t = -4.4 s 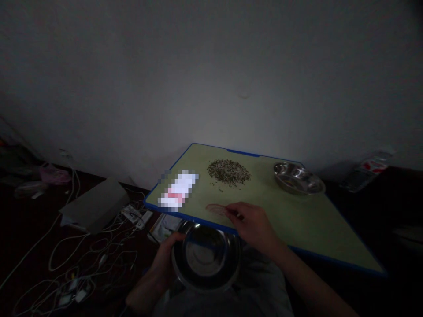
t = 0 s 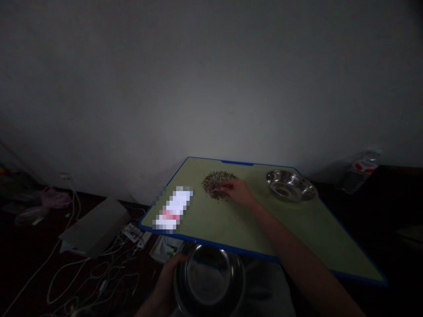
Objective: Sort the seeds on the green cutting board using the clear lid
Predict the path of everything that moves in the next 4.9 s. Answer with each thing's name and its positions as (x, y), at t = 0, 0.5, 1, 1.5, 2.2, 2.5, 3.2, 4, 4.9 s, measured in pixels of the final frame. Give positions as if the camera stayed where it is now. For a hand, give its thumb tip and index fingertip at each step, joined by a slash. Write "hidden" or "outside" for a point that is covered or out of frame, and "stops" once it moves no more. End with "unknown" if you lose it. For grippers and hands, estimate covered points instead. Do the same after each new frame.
clear semicircular plastic lid: (217, 188) (216, 190) (215, 191) (215, 193) (215, 195) (214, 197) (214, 198) (212, 199) (211, 200)
right hand: (221, 189)/(220, 187) (220, 191)/(219, 190) (219, 192)/(219, 191) (219, 193)/(219, 194) (219, 195)/(219, 195) (219, 197)/(219, 196) (218, 199)/(218, 197) (218, 201)/(218, 199) (217, 202)/(218, 199)

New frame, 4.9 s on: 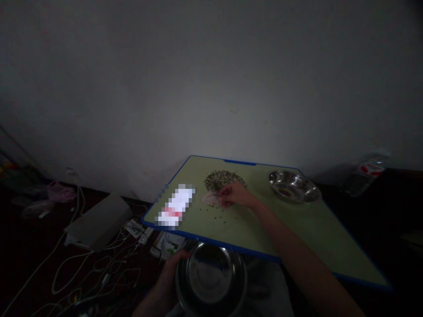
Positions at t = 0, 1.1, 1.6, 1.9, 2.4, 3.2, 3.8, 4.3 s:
clear semicircular plastic lid: (213, 199) (213, 200) (213, 201) (212, 202) (207, 203) (241, 202) (246, 224) (225, 228)
left hand: (194, 254)/(198, 263) (194, 254)/(198, 262) (193, 255)/(196, 264) (193, 254)/(196, 263) (191, 254)/(196, 266) (191, 255)/(193, 263) (187, 251)/(193, 258) (187, 250)/(193, 255)
right hand: (219, 201)/(220, 198) (219, 203)/(219, 200) (219, 202)/(219, 200) (219, 203)/(217, 201) (213, 203)/(210, 199) (248, 205)/(246, 202) (255, 224)/(252, 222) (235, 230)/(231, 227)

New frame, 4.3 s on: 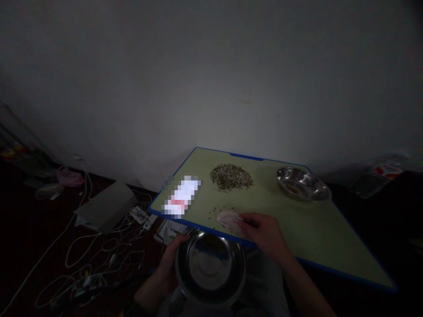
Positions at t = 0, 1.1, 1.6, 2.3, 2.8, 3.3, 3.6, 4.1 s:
clear semicircular plastic lid: (230, 220) (234, 208) (228, 221) (225, 206) (217, 216) (215, 220) (216, 222) (221, 204)
round stainless steel bowl: (210, 267) (205, 263) (207, 264) (204, 261) stops
right hand: (240, 223)/(236, 219) (243, 207)/(241, 205) (236, 221)/(232, 217) (234, 204)/(231, 202) (227, 216)/(221, 212) (225, 221)/(221, 217) (227, 222)/(222, 220) (231, 204)/(226, 202)

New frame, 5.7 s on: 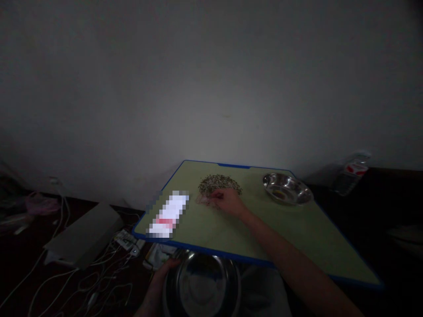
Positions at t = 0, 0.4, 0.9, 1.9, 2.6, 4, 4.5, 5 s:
clear semicircular plastic lid: (206, 198) (222, 189) (221, 188) (217, 192) (213, 194) (212, 195) (209, 196) (208, 199)
right hand: (212, 199)/(211, 197) (226, 191)/(225, 188) (225, 188)/(223, 185) (222, 193)/(220, 190) (219, 197)/(217, 194) (215, 197)/(218, 196) (214, 195)/(214, 195) (214, 196)/(213, 196)

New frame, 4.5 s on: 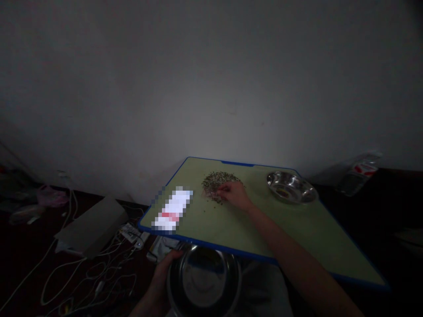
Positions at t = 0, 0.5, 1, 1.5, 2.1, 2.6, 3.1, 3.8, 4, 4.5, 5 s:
clear semicircular plastic lid: (213, 193) (211, 195) (212, 196) (211, 198) (211, 200) (210, 202) (224, 208) (229, 214) (227, 207) (230, 200) (231, 202)
right hand: (218, 192)/(218, 192) (217, 193)/(217, 193) (217, 195)/(216, 195) (216, 197)/(216, 197) (216, 199)/(216, 199) (215, 202)/(216, 200) (230, 208)/(231, 207) (236, 212)/(234, 211) (234, 208)/(233, 206) (239, 202)/(236, 200) (238, 202)/(236, 201)

